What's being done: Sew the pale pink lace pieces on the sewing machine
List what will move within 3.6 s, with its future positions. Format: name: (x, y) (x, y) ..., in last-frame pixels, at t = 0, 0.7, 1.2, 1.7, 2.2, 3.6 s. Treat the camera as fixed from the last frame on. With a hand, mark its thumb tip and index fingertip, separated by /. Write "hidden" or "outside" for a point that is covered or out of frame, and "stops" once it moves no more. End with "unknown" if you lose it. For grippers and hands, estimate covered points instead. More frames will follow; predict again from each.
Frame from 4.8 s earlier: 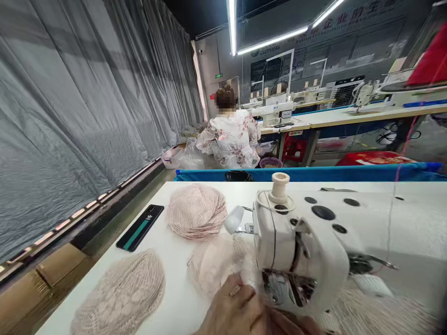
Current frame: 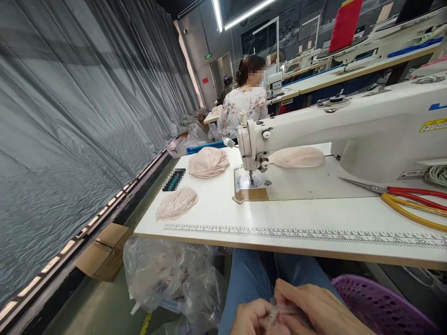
pale pink lace piece with sheer mesh lining: hidden hidden (280, 327) (286, 333) outside outside

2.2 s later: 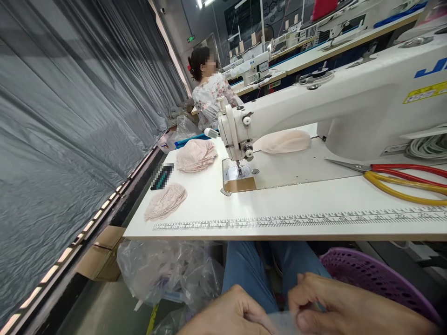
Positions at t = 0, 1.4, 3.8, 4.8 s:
pale pink lace piece with sheer mesh lining: (281, 326) (277, 330) (281, 325) outside
right hand: (300, 324)/outside outside (306, 316)/outside (295, 316)/outside

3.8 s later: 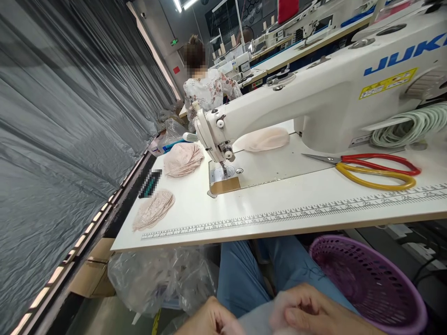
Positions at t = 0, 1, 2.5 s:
pale pink lace piece with sheer mesh lining: (264, 323) (266, 333) outside
right hand: (285, 311)/outside (275, 312)/outside outside

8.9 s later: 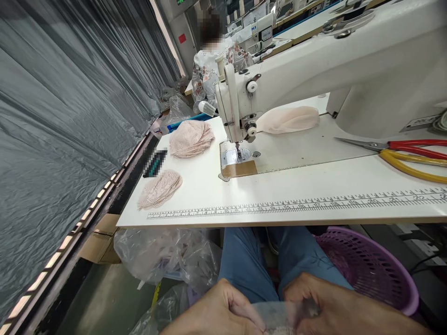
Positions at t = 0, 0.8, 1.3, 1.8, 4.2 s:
pale pink lace piece with sheer mesh lining: (277, 321) (273, 313) (273, 312) (271, 309) (255, 187)
left hand: outside/(266, 334) (266, 318)/(255, 312) (270, 323)/(257, 312) (266, 315)/(254, 314) (246, 141)/(229, 165)
right hand: outside (277, 294)/(299, 307) (273, 285)/(297, 307) (272, 283)/(300, 303) (280, 158)/(282, 167)

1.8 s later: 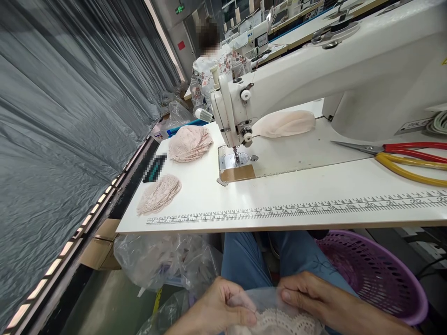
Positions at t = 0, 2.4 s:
pale pink lace piece with sheer mesh lining: (271, 317) (251, 193)
left hand: (265, 324)/(254, 322) (240, 149)/(225, 171)
right hand: (271, 290)/(301, 311) (276, 164)/(278, 172)

